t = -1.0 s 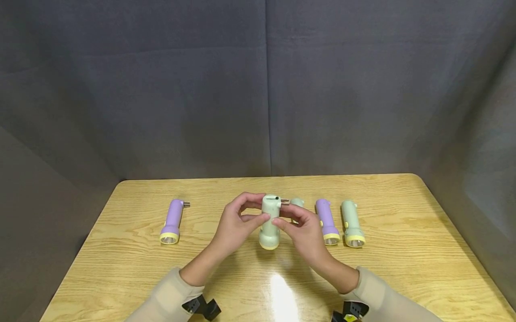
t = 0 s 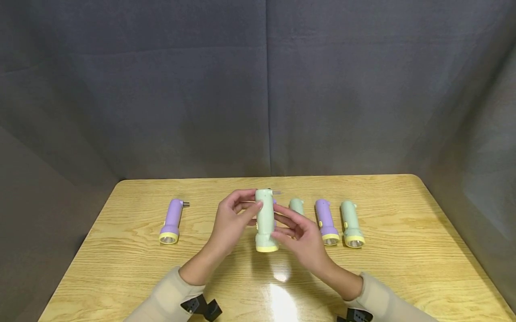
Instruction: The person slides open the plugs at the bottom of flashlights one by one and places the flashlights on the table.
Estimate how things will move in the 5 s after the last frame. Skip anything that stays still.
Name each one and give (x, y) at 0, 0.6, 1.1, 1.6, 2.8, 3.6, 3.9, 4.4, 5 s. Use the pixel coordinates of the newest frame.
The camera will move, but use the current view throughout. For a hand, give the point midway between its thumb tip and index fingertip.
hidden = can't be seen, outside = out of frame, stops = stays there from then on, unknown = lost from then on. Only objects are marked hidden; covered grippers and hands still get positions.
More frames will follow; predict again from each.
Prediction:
green flashlight with yellow rim: (265, 221) (263, 221) (262, 220) (249, 218) (220, 214) (216, 219) (213, 220) (209, 221) (205, 220)
left hand: (261, 196) (259, 196) (258, 197) (245, 194) (218, 193) (213, 202) (211, 203) (207, 203) (205, 202)
right hand: (273, 217) (267, 227) (265, 224) (252, 222) (223, 215) (219, 219) (217, 221) (213, 222) (209, 221)

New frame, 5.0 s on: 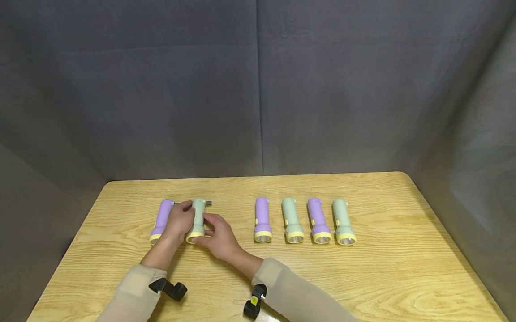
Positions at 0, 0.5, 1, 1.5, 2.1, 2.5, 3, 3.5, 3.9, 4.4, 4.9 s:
right hand: (202, 222) (200, 221) (200, 221) (199, 221) (204, 223) (217, 225) (243, 219) (259, 217) (262, 219) stops

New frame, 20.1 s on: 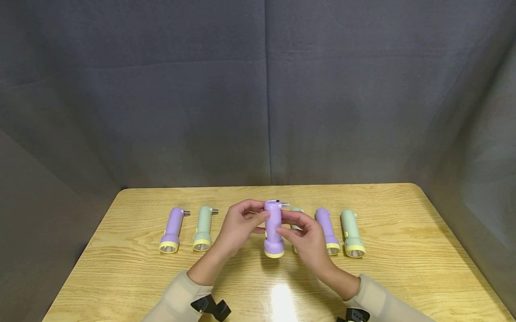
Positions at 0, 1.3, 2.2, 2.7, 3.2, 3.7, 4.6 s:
purple flashlight with yellow rim: (273, 229) (268, 226) (271, 219) (269, 221) (263, 223) (252, 224) (242, 228)
right hand: (278, 218) (272, 230) (276, 223) (273, 224) (267, 225) (256, 225) (246, 228)

